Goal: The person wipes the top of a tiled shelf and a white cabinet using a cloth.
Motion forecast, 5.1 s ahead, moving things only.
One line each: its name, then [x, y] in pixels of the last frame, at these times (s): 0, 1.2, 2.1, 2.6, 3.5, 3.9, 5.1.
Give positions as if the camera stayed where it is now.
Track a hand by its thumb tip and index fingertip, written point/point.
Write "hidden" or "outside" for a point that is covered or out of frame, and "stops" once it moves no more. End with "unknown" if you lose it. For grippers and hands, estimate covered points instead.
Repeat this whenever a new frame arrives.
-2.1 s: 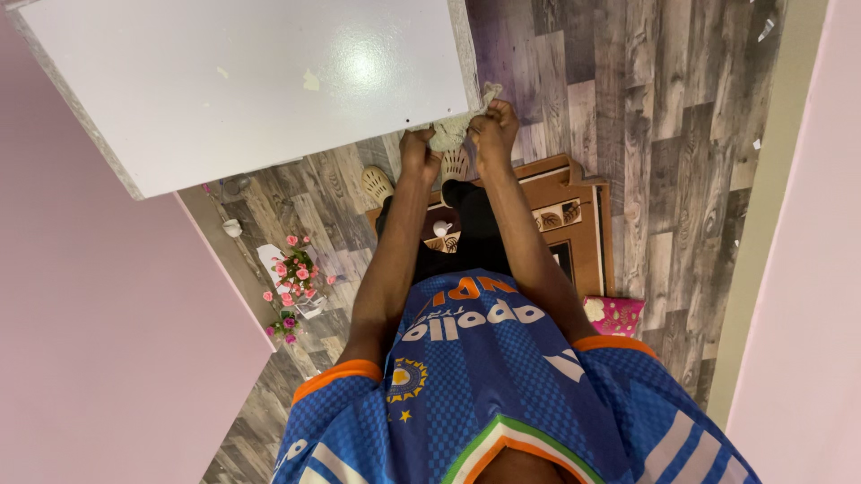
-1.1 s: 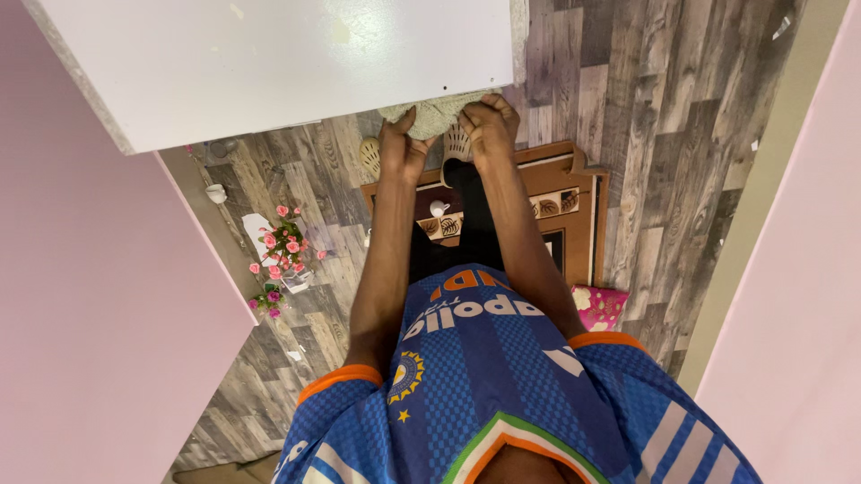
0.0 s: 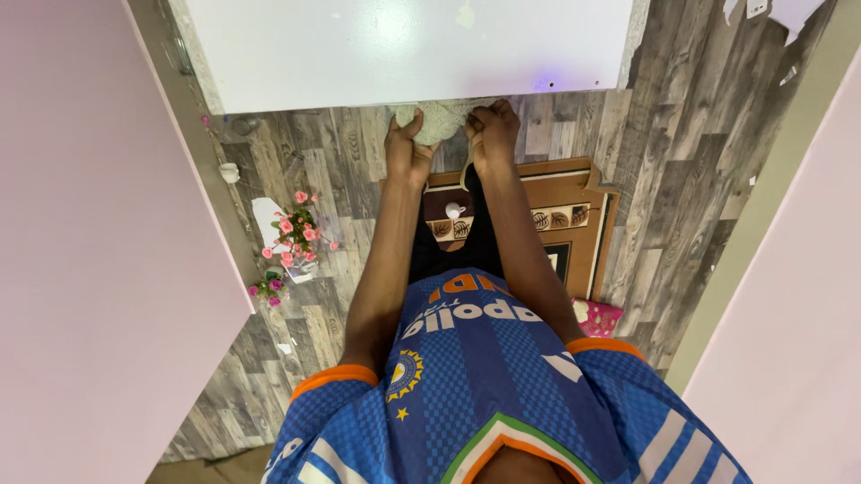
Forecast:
pale beige cleaning cloth: [443, 120] [398, 127] [343, 126] [305, 128] [318, 117] [338, 113] [400, 116]
left hand: [419, 117]/[404, 104] [366, 106]/[358, 104] [311, 112]/[306, 101] [283, 128]/[271, 113] [309, 120]/[307, 114] [319, 97]/[321, 93] [382, 105]/[383, 104]
right hand: [478, 109]/[486, 105] [431, 99]/[434, 94] [373, 104]/[374, 103] [337, 123]/[340, 116] [321, 115]/[346, 94] [347, 94]/[355, 89] [413, 107]/[420, 100]

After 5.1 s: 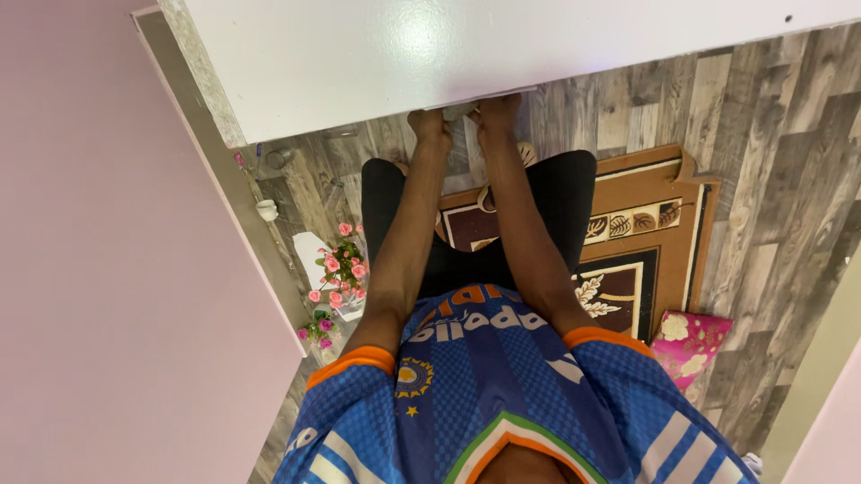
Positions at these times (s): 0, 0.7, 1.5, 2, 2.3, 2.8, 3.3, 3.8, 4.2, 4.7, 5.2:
pale beige cleaning cloth: [459, 110] [539, 98] [556, 99] [585, 94] [556, 86] [548, 107] [669, 100] [669, 98] [669, 98] [669, 97] [624, 103]
left hand: [436, 99]/[437, 99] [519, 95]/[512, 80] [532, 92]/[524, 77] [557, 96]/[546, 77] [523, 76]/[515, 72] [505, 67]/[504, 63] [627, 116]/[593, 106] [586, 73]/[569, 70] [572, 53]/[564, 50] [641, 96]/[621, 78] [597, 79]/[578, 69]
right hand: [476, 96]/[484, 86] [574, 81]/[591, 57] [587, 80]/[601, 64] [621, 79]/[648, 66] [588, 67]/[598, 51] [569, 59]/[576, 52] [728, 76]/[762, 50] [645, 59]/[648, 49] [620, 44]/[624, 36] [721, 66]/[742, 50] [676, 66]/[685, 50]

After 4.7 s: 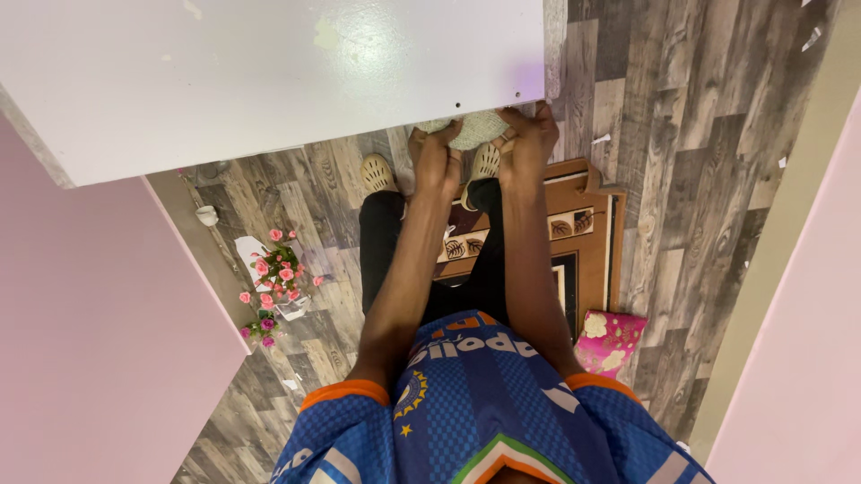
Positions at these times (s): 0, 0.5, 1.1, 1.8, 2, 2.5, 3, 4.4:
pale beige cleaning cloth: [476, 128] [456, 129] [429, 135] [398, 143] [403, 136] [374, 147] [334, 161] hidden
left hand: [458, 126]/[446, 110] [434, 108]/[423, 99] [420, 93]/[415, 87] [375, 137]/[364, 120] [373, 116]/[368, 109] [372, 110]/[370, 104] [314, 157]/[299, 146] [314, 127]/[312, 123]
right hand: [505, 106]/[519, 94] [487, 102]/[495, 88] [459, 80]/[463, 74] [422, 125]/[430, 105] [421, 105]/[427, 96] [405, 87]/[411, 83] [358, 142]/[370, 128] [340, 124]/[352, 110]

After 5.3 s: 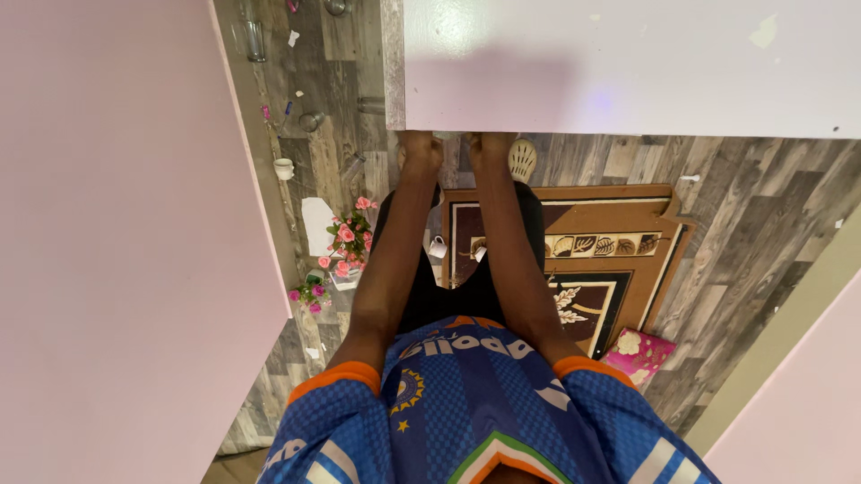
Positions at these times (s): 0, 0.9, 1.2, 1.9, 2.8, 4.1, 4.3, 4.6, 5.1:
pale beige cleaning cloth: hidden [451, 152] [445, 144] [413, 129] [407, 89] outside outside outside outside
left hand: [437, 116]/[427, 103] [431, 149]/[418, 128] [422, 141]/[410, 122] [386, 97]/[377, 84] [393, 80]/[395, 44] outside outside outside outside
right hand: [475, 113]/[490, 99] [483, 145]/[496, 120] [472, 140]/[498, 120] [405, 173]/[425, 134] [405, 120]/[405, 78] outside [373, 17]/outside outside outside

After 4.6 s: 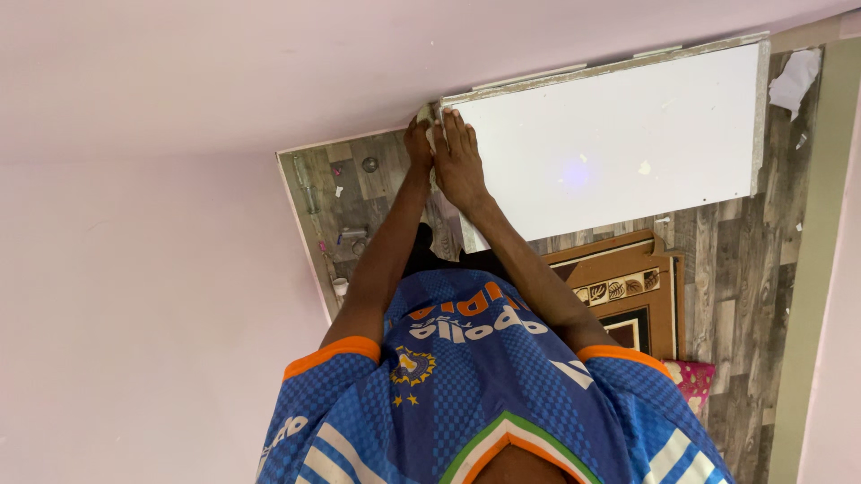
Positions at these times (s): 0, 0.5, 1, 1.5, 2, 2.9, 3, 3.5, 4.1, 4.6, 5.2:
pale beige cleaning cloth: [429, 121] [427, 146] [448, 226] [431, 161] [426, 130] [487, 204] [488, 189] [497, 99] [525, 221] [531, 161] [539, 109]
left hand: [426, 111]/[433, 102] [434, 135]/[444, 131] [443, 221]/[458, 215] [427, 148]/[441, 144] [419, 122]/[434, 116] [497, 214]/[475, 191] [499, 196]/[471, 170] [501, 104]/[477, 80] [532, 227]/[511, 209] [533, 172]/[518, 150] [540, 123]/[527, 97]
right hand: [441, 154]/[439, 121] [447, 165]/[433, 140] [464, 244]/[452, 226] [448, 181]/[437, 156] [438, 148]/[437, 125] [518, 206]/[506, 186] [517, 186]/[507, 162] [521, 100]/[523, 77] [542, 229]/[548, 202] [543, 166]/[548, 144] [552, 122]/[559, 98]

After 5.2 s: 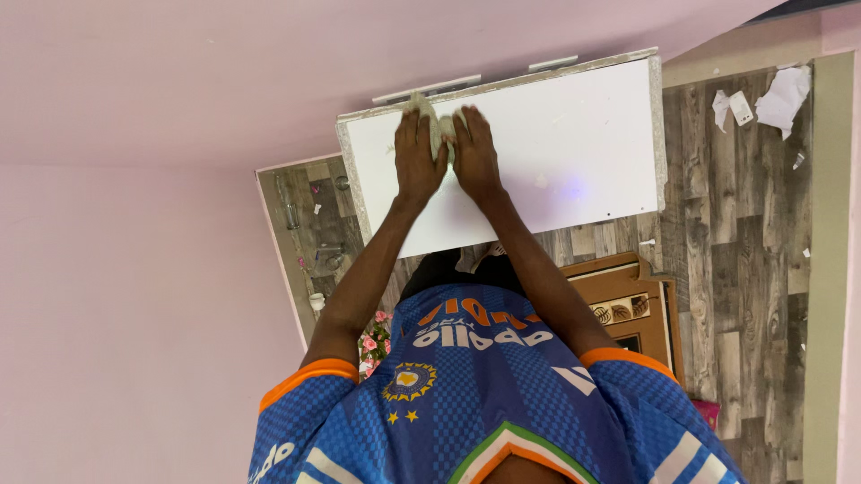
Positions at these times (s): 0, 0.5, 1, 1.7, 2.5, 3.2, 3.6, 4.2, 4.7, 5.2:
pale beige cleaning cloth: [439, 125] [488, 215] [494, 125] [532, 181] [559, 113] [598, 176] [612, 183] [614, 71] [647, 144] [639, 157]
left hand: [443, 139]/[425, 114] [493, 234]/[476, 201] [503, 146]/[481, 114] [538, 204]/[521, 169] [569, 139]/[549, 103] [606, 200]/[589, 164] [622, 207]/[602, 174] [618, 97]/[608, 56] [657, 164]/[646, 125] [654, 179]/[650, 143]
right hand: [452, 138]/[457, 114] [503, 219]/[502, 197] [511, 128]/[508, 104] [547, 186]/[546, 164] [577, 121]/[575, 96] [614, 182]/[613, 159] [624, 188]/[621, 167] [630, 83]/[632, 54] [659, 154]/[658, 128] [643, 149]/[624, 141]

